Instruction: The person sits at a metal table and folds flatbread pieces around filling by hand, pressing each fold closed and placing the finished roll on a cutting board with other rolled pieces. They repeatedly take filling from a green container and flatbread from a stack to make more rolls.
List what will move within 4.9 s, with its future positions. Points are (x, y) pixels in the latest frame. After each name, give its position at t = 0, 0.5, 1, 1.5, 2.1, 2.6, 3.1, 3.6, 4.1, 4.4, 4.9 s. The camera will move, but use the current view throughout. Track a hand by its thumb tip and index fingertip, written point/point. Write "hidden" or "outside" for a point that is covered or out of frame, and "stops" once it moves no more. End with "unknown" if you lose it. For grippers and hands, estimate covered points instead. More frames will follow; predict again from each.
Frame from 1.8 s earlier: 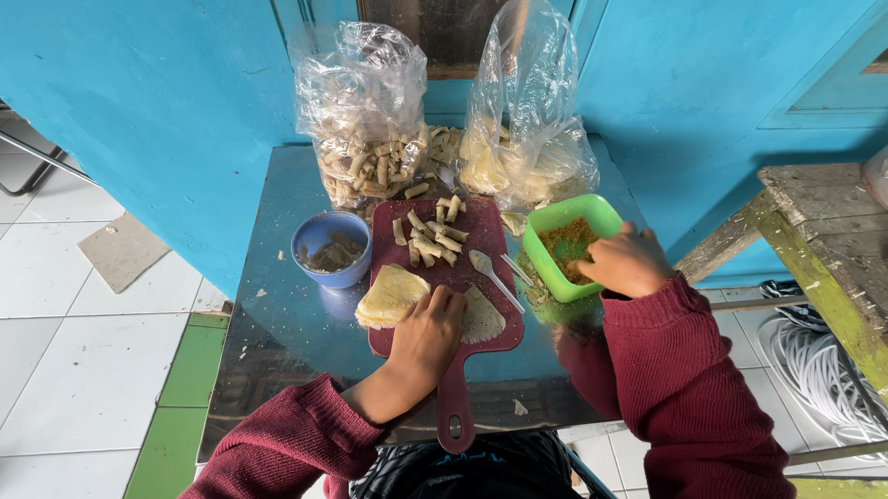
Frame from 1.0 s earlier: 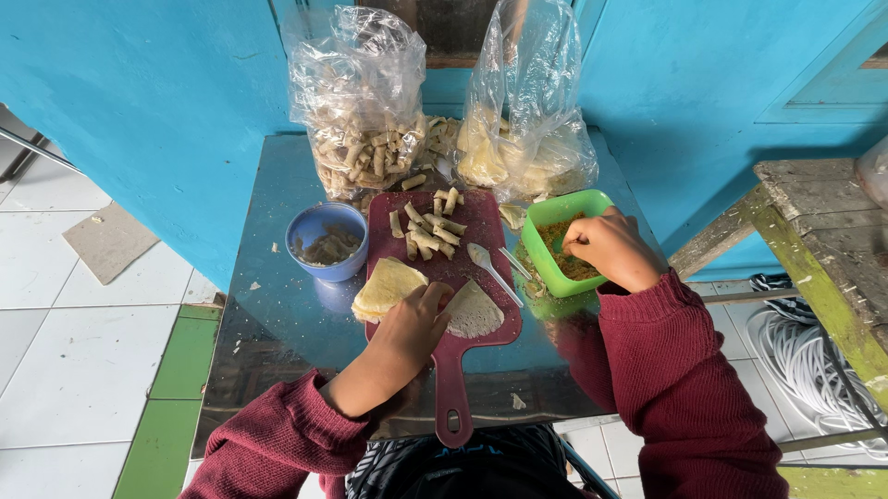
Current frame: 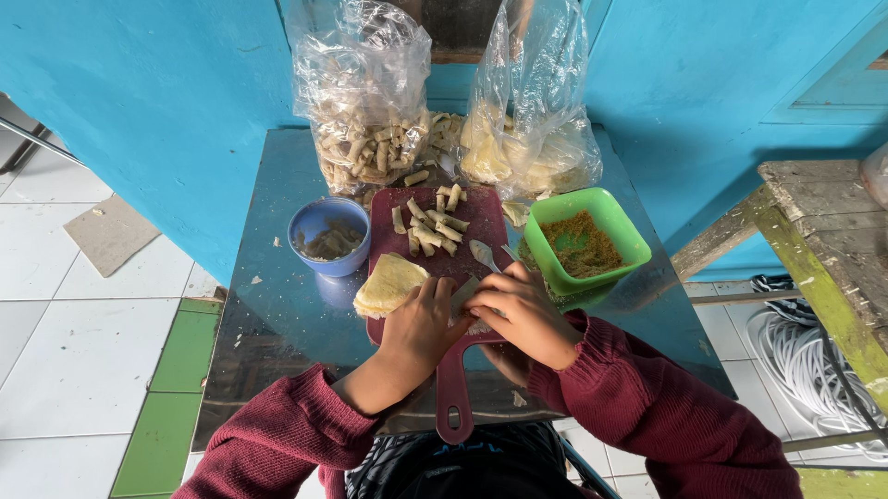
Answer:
thin flatbread wrapper: (468, 304) (466, 306) (466, 307) (475, 306) (472, 309) (472, 306) (469, 299) (469, 294) (469, 290) stops
left hand: (472, 322)/(451, 287) (473, 323)/(450, 286) (451, 311)/(445, 289) (465, 305)/(461, 287) (471, 320)/(464, 295) (459, 335)/(462, 318) (467, 324)/(456, 305) (463, 312)/(462, 303) (463, 310)/(461, 299) (463, 300)/(455, 288) (448, 308)/(463, 283)
right hand: (476, 315)/(468, 309) (477, 312)/(469, 306) (472, 313)/(481, 307) (499, 312)/(507, 304) (483, 307)/(478, 304) (488, 322)/(476, 317) (480, 314)/(479, 307) (482, 323)/(478, 313) (479, 311)/(477, 303) (480, 308)/(478, 299) (483, 305)/(478, 293)

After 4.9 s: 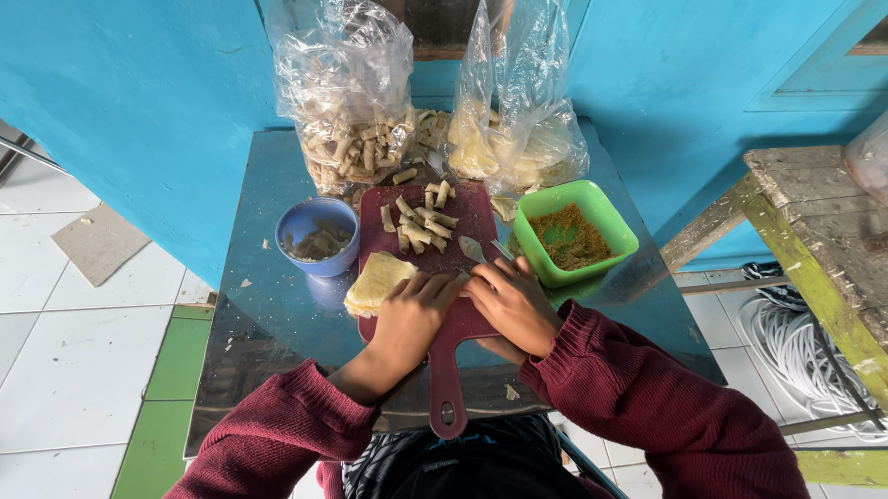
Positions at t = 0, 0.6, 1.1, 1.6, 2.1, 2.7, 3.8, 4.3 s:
thin flatbread wrapper: (462, 280) (455, 275) (451, 202) (458, 208) stops
thin flatbread wrapper: hidden hidden (403, 283) (417, 254) (436, 262) (460, 314) (465, 304) (464, 300)
small white plastic spoon: (480, 258) (480, 258) (480, 258) (480, 258) (478, 259) (471, 265) (474, 279) (478, 266)
left hand: (441, 305)/(455, 279) (412, 281)/(426, 248) (418, 288)/(403, 266) (402, 251)/(391, 248) (420, 262)/(408, 258) (480, 333)/(473, 326) (458, 334)/(469, 313) (457, 336)/(469, 312)
right hand: (476, 300)/(470, 289) (476, 294)/(463, 265) (450, 232)/(442, 208) (451, 296)/(419, 278) (490, 267)/(498, 264) (501, 272)/(472, 264) (500, 289)/(473, 284) (494, 286)/(471, 269)

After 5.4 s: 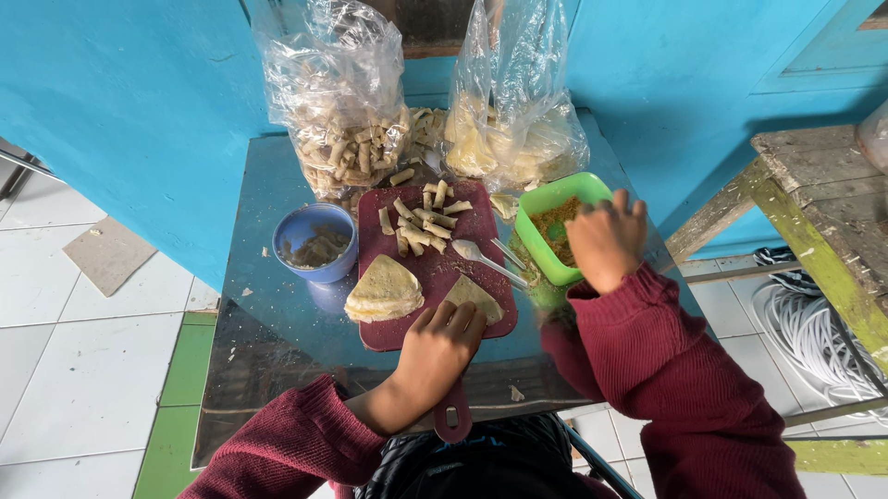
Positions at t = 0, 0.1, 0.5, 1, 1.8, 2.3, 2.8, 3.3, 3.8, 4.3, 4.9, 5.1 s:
left hand: (466, 336)/(475, 315) (465, 335)/(474, 316) (471, 331)/(475, 317) (460, 327)/(437, 301) (469, 325)/(445, 304) (468, 319)/(446, 304) (462, 307)/(448, 292) (468, 315)/(460, 298) (467, 325)/(464, 310) (458, 317)/(460, 307) (462, 321)/(458, 310) (463, 313)/(458, 305)
right hand: (567, 223)/(588, 228) (562, 231)/(592, 249) (550, 252)/(544, 244) (553, 233)/(556, 235) (474, 312)/(469, 307) (469, 307)/(467, 304) (475, 308)/(488, 298) (485, 302)/(493, 292) (480, 314)/(479, 309) stops

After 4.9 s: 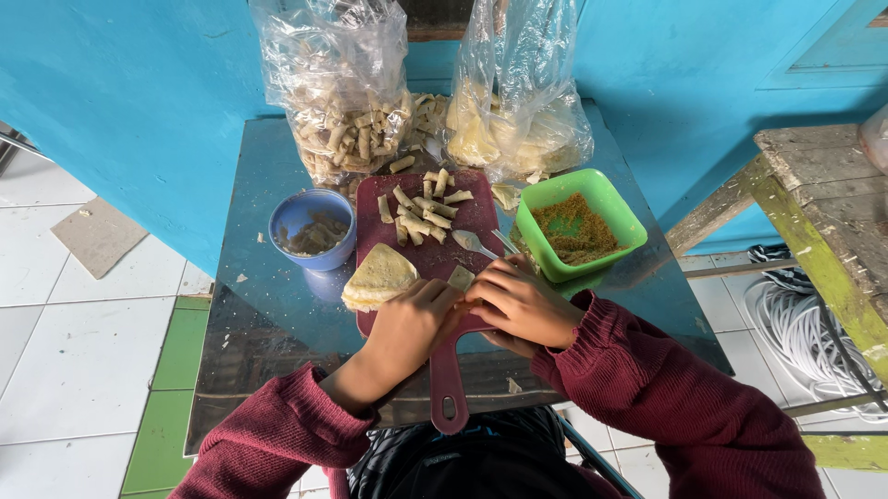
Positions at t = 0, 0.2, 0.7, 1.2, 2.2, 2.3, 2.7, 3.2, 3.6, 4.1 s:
thin flatbread wrapper: (461, 284) (461, 281) (462, 280) (460, 273) (454, 269) (453, 269) (450, 260) hidden hidden hidden
thin flatbread wrapper: hidden hidden hidden hidden hidden hidden (409, 274) (397, 259) (400, 264) (391, 265)
left hand: (460, 312)/(455, 301) (460, 304)/(456, 296) (460, 300)/(456, 292) (446, 306)/(453, 268) (396, 277)/(403, 257) (408, 284)/(398, 259) (414, 287)/(396, 267) (398, 268)/(393, 263) (414, 281)/(400, 266) (377, 250)/(364, 246)
right hand: (475, 311)/(474, 300) (476, 304)/(474, 296) (480, 317)/(476, 298) (475, 294)/(470, 276) (473, 289)/(454, 261) (476, 293)/(459, 261) (456, 266)/(460, 260) (428, 274)/(419, 268) (440, 280)/(420, 277) (442, 282)/(414, 278)

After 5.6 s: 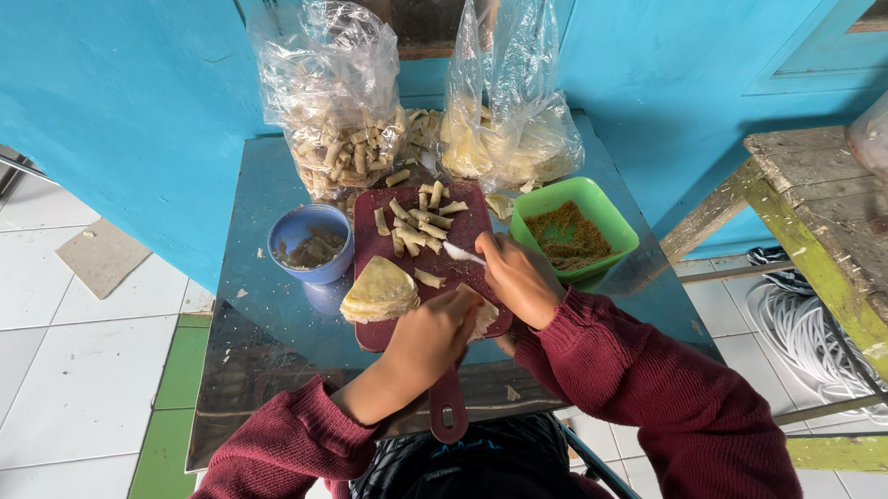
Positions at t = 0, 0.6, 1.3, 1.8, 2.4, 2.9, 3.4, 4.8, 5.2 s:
thin flatbread wrapper: (430, 279) (429, 273) (413, 270) stops
thin flatbread wrapper: (477, 316) (467, 315) (467, 315) (467, 315) (467, 315) (467, 315) (467, 315) (461, 309) (457, 310)
small white plastic spoon: (470, 256) (468, 283) (477, 281) (477, 285) (476, 258) (483, 263) stops
left hand: (474, 315)/(475, 305) (422, 267)/(425, 257) (453, 321)/(440, 304) (455, 322)/(440, 307) (456, 320)/(438, 311) (441, 314)/(440, 303) (444, 310)/(441, 300) (462, 319)/(439, 296) (449, 318)/(433, 296)
right hand: (491, 266)/(484, 245) (499, 291)/(473, 282) (501, 332)/(474, 281) (505, 329)/(471, 285) (491, 279)/(473, 256) (551, 257)/(531, 243) (556, 263)/(548, 254) (468, 311)/(464, 306) (463, 319)/(460, 314)

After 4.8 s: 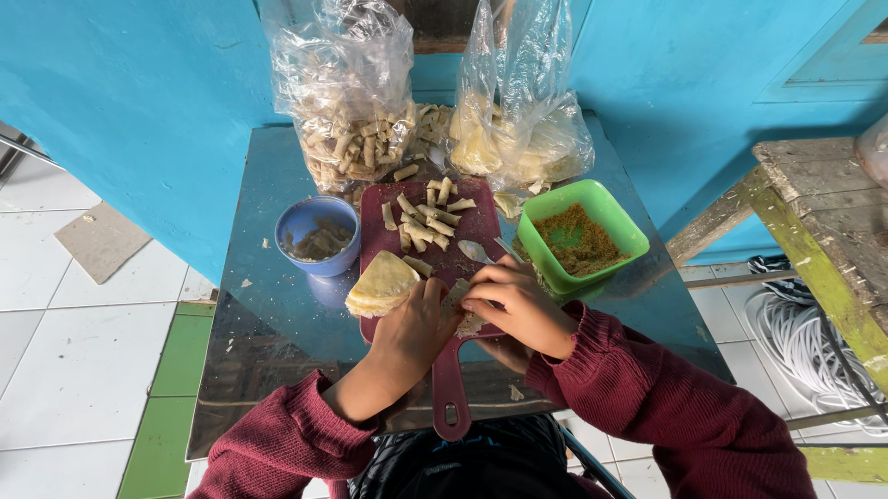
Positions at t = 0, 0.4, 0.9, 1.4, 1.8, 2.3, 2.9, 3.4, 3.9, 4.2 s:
left hand: (464, 317)/(442, 293) (451, 316)/(436, 292) (460, 310)/(455, 301) (466, 320)/(451, 300) (456, 336)/(455, 323) (460, 311)/(453, 302) (449, 321)/(453, 309) (455, 305)/(455, 299) stops
right hand: (471, 309)/(466, 304) (465, 317)/(462, 311) (485, 315)/(496, 305) (480, 313)/(475, 305) (474, 344)/(471, 322) (473, 314)/(472, 305) (478, 338)/(474, 316) (478, 313)/(475, 303) stops

